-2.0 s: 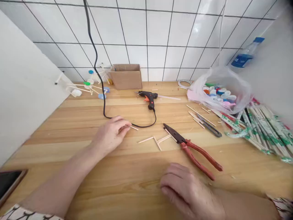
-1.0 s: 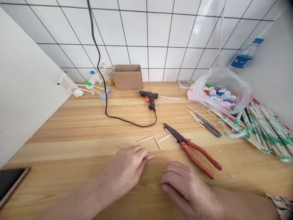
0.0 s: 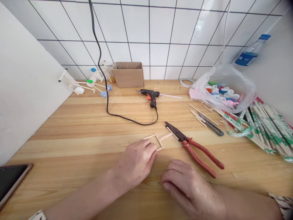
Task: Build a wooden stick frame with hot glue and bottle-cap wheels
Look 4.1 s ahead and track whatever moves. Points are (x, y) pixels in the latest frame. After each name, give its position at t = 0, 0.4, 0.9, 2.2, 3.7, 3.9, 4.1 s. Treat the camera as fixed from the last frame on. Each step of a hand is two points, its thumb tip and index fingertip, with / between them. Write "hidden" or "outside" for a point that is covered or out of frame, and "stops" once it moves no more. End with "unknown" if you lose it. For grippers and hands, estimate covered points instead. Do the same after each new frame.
left hand: (155, 149)/(155, 156) (155, 149)/(155, 156) (155, 149)/(155, 156) (137, 135)/(138, 139) (139, 142)/(140, 144) stops
right hand: (166, 183)/(164, 191) (166, 182)/(164, 190) (166, 182)/(164, 190) (168, 183)/(166, 191) (199, 136)/(204, 146) (198, 135)/(206, 146) (198, 134)/(208, 145)

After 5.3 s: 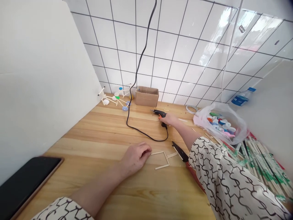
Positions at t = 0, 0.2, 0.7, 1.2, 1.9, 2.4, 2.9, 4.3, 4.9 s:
black hot glue gun with orange trigger: (163, 113) (163, 112) (153, 89) (169, 99) (204, 122) (187, 146) (185, 151) (182, 153) (180, 154)
left hand: (150, 152)/(151, 156) (149, 151)/(151, 153) (147, 142)/(147, 125) (162, 162)/(167, 155) (154, 162)/(146, 176) (148, 163)/(151, 159) (149, 156)/(150, 158) stops

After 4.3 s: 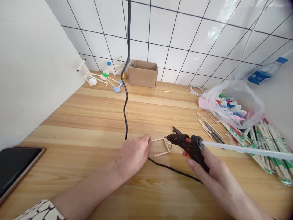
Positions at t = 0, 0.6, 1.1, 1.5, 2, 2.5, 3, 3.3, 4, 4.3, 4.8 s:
black hot glue gun with orange trigger: (189, 145) (187, 145) (186, 145) (186, 145) (187, 145) (189, 144) (188, 145) (188, 145) (188, 145) (189, 145) (195, 154)
left hand: (148, 141)/(149, 146) (148, 142)/(148, 145) (148, 142)/(148, 145) (148, 142)/(148, 145) (148, 142)/(149, 146) (148, 142)/(149, 147) (148, 141)/(149, 145) (148, 142)/(148, 146) (148, 141)/(148, 146) (149, 142)/(149, 146) (153, 154)/(152, 160)
right hand: (189, 159)/(184, 148) (188, 160)/(187, 155) (187, 159)/(185, 149) (188, 159)/(186, 151) (188, 159)/(185, 149) (190, 158)/(190, 157) (190, 159)/(187, 155) (189, 158)/(189, 159) (190, 159)/(190, 160) (192, 161)/(190, 159) (204, 169)/(196, 166)

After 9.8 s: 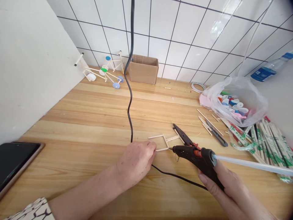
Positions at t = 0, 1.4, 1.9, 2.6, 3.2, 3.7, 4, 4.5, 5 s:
black hot glue gun with orange trigger: (197, 156) (197, 155) (194, 156) (195, 155) (196, 155) (198, 153) (196, 147) (188, 142) (187, 142)
left hand: (154, 150)/(153, 157) (154, 150)/(153, 157) (154, 150)/(152, 158) (154, 150)/(152, 157) (154, 150)/(152, 157) (154, 150)/(152, 157) (150, 143)/(150, 148) (147, 138)/(147, 142) (148, 137)/(148, 142)
right hand: (206, 176)/(196, 155) (202, 173)/(197, 158) (202, 172)/(193, 152) (201, 174)/(198, 161) (200, 175)/(197, 157) (202, 173)/(198, 165) (199, 165)/(194, 152) (190, 155)/(187, 147) (189, 155)/(187, 147)

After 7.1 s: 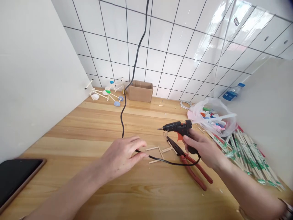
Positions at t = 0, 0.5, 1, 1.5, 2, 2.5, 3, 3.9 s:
black hot glue gun with orange trigger: (182, 129) (162, 108) stops
left hand: (144, 153)/(145, 152) (134, 129)/(136, 132) (135, 128)/(136, 131) (143, 147)/(144, 150) (144, 149)/(145, 153) stops
right hand: (182, 138)/(179, 135) (162, 111)/(162, 110) (161, 111)/(162, 109) (178, 151)/(171, 151) (172, 153)/(161, 151) (171, 154)/(161, 152) stops

